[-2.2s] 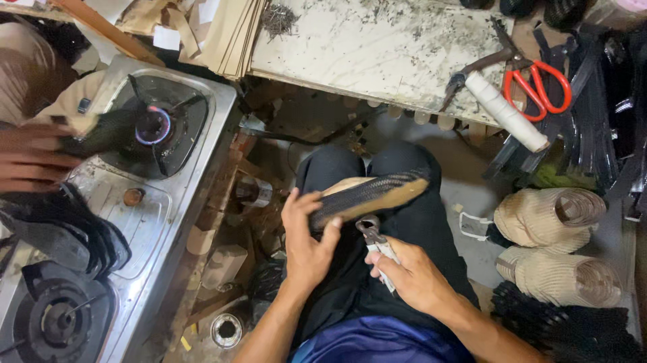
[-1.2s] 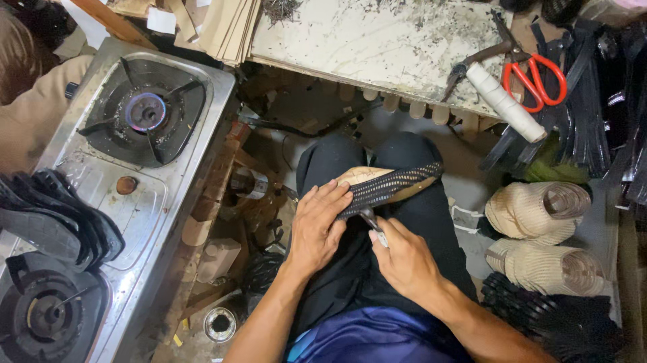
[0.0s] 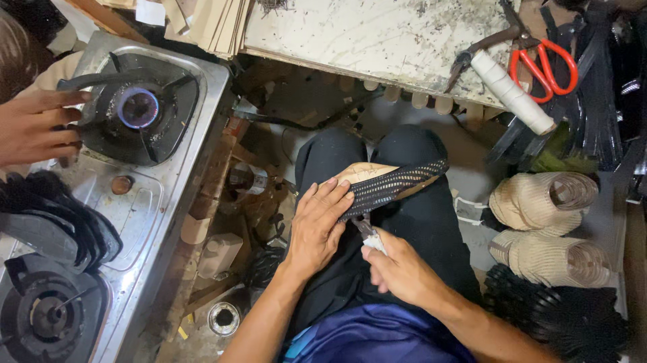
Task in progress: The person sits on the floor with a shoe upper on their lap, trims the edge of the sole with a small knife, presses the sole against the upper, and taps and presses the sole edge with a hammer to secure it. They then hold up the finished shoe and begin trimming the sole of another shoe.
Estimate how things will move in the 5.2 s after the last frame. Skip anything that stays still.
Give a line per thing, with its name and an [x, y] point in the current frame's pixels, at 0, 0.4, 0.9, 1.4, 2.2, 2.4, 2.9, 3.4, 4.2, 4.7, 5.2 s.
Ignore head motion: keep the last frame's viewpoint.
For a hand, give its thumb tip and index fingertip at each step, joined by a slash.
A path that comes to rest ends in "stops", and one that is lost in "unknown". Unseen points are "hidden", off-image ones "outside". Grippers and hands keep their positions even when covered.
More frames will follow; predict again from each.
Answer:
white-handled pincers: [371, 237] [373, 243] [369, 244] [374, 236] [363, 243] [366, 241] [373, 234] [365, 242] [461, 210] [593, 107] [557, 78]
left hand: [341, 223]/[351, 196] [340, 223]/[350, 194] [341, 225]/[351, 196] [341, 225]/[351, 196] [340, 220]/[349, 191] [339, 221]/[347, 193] [340, 216]/[348, 192] [340, 219]/[349, 193] [338, 221]/[348, 194] [366, 218]/[369, 186] [364, 214]/[374, 184]
right hand: [367, 250]/[363, 248] [367, 246]/[359, 244] [368, 248]/[359, 245] [372, 246]/[364, 231] [362, 249]/[351, 247] [365, 246]/[352, 240] [368, 245]/[369, 250] [364, 249]/[351, 243] [453, 223]/[454, 219] [585, 124]/[593, 110] [547, 93]/[558, 90]

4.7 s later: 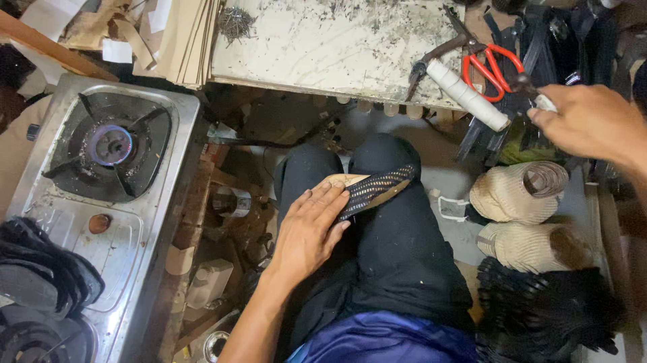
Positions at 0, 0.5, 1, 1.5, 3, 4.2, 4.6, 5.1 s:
white-handled pincers: [539, 98] [503, 75] [464, 55] [399, 51] [382, 232] [383, 236] [391, 226] [404, 232]
left hand: [343, 225]/[342, 194] [342, 222]/[347, 191] [343, 219]/[347, 189] [340, 221]/[343, 188] [346, 217]/[350, 189] [356, 221]/[359, 190] [350, 213]/[354, 182] [352, 209]/[357, 178]
right hand: [534, 114]/[540, 100] [496, 90]/[506, 85] [456, 68]/[465, 64] [399, 64]/[405, 56] [381, 243]/[377, 226] [385, 241]/[373, 233] [387, 238]/[387, 225] [390, 228]/[395, 215]

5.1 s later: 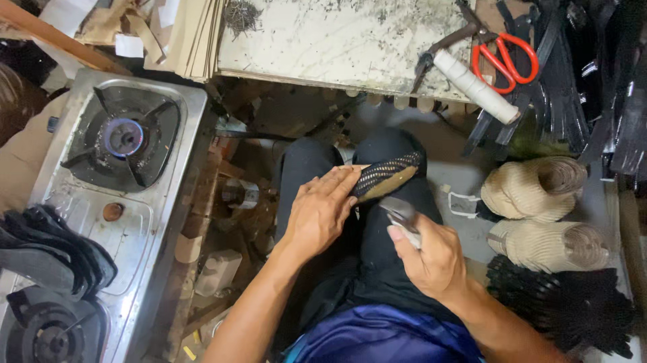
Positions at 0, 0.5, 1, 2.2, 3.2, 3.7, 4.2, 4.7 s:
black woven shoe on a wooden last: [370, 178] [363, 180] [354, 176] [361, 254] [374, 251] stops
white-handled pincers: [404, 226] [392, 197] [393, 211] [398, 247] [399, 228] [404, 231] [401, 234] [406, 229]
left hand: [353, 202]/[358, 170] [338, 204]/[339, 171] [313, 206]/[319, 198] [340, 202]/[352, 195] [382, 231]/[377, 174] [377, 218]/[378, 185] [378, 223]/[380, 183] [385, 220]/[386, 182]
right hand: [391, 222]/[396, 208] [390, 203]/[401, 206] [379, 212]/[383, 198] [396, 253]/[389, 258] [417, 248]/[405, 206] [400, 243]/[399, 216] [404, 251]/[400, 210] [415, 250]/[409, 205]

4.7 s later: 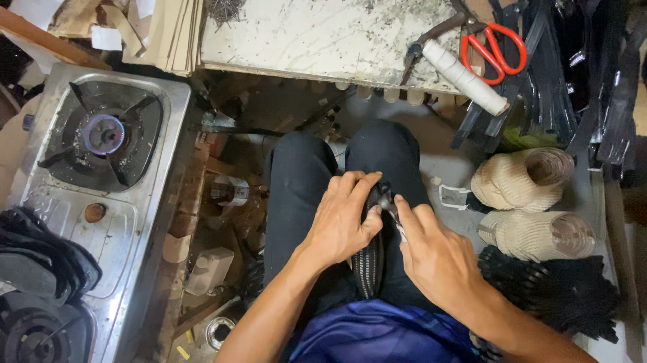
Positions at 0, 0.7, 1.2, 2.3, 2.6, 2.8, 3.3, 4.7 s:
black woven shoe on a wooden last: [368, 248] [370, 253] [368, 252] [369, 257] [378, 265] [380, 268] [375, 266] [363, 260]
white-handled pincers: [396, 222] [395, 227] [392, 235] [399, 246] [412, 239] [414, 240] [412, 239] [388, 253]
left hand: [376, 213]/[376, 175] [369, 213]/[373, 185] [361, 215]/[370, 190] [363, 227]/[369, 196] [380, 232]/[386, 201] [382, 231]/[388, 199] [376, 228]/[380, 198] [346, 228]/[354, 205]
right hand: [406, 243]/[399, 198] [401, 244]/[395, 204] [395, 249]/[391, 210] [400, 258]/[390, 226] [417, 256]/[408, 218] [426, 265]/[411, 211] [412, 251]/[402, 216] [391, 266]/[385, 239]

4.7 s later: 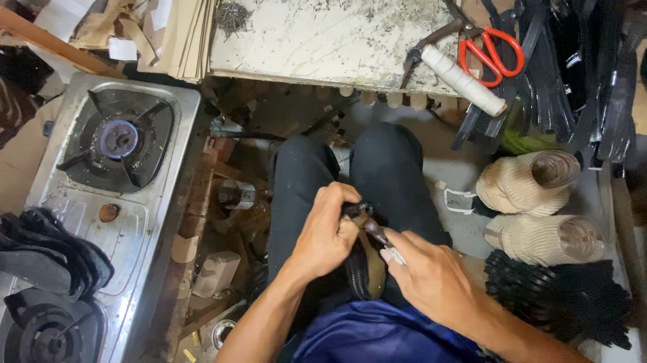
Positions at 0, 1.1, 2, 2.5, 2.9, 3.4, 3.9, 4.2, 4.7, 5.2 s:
black woven shoe on a wooden last: [363, 255] [324, 203] [330, 199] [334, 202] [341, 174] [345, 167] [338, 165] [341, 165] [341, 165] [336, 168]
white-handled pincers: [388, 248] [369, 239] [343, 221] [342, 231] [388, 278] [384, 261] stops
hammer with white wrapped handle: [454, 74] [454, 74] [454, 74] [454, 74] [454, 74] [454, 74] [443, 76] [385, 196] [367, 194] [367, 200]
left hand: [346, 224]/[354, 201] [301, 193]/[311, 185] [317, 205]/[318, 181] [311, 208]/[314, 188] [282, 186]/[290, 169] [318, 200]/[310, 163] [314, 196]/[308, 171] [317, 200]/[302, 163] [318, 199]/[299, 160] [315, 198]/[295, 159]
right hand: [391, 261]/[385, 234] [369, 247]/[364, 251] [349, 230]/[338, 194] [348, 244]/[337, 213] [394, 272]/[380, 242] [406, 119]/[409, 96] [424, 71]/[424, 47] [363, 207]/[366, 186] [333, 214]/[331, 180] [359, 216]/[354, 187]

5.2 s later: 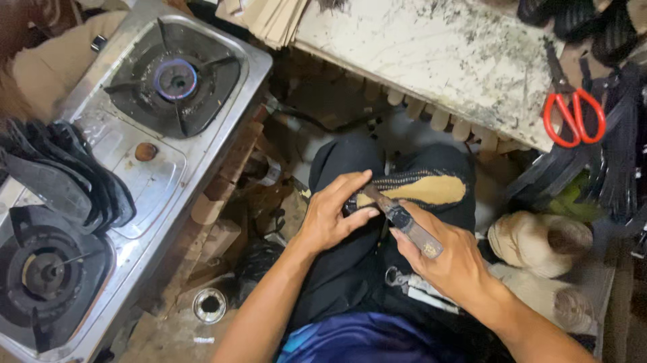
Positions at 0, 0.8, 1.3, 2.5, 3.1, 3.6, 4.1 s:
black woven shoe on a wooden last: [408, 192] [405, 192] [408, 191] [412, 196] [411, 203] [407, 205] [440, 272]
hammer with white wrapped handle: [409, 226] [387, 225] [417, 222] [513, 272] [473, 222] [456, 215] [501, 106]
left hand: [375, 214]/[369, 171] [372, 216]/[360, 167] [372, 219]/[360, 169] [379, 220]/[365, 178] [374, 226]/[359, 186] [375, 230]/[363, 189] [412, 312]/[422, 252]
right hand: [410, 244]/[414, 214] [389, 246]/[389, 210] [404, 254]/[406, 232] [473, 268]/[468, 255] [466, 236]/[470, 223] [450, 230]/[461, 215] [505, 131]/[530, 97]

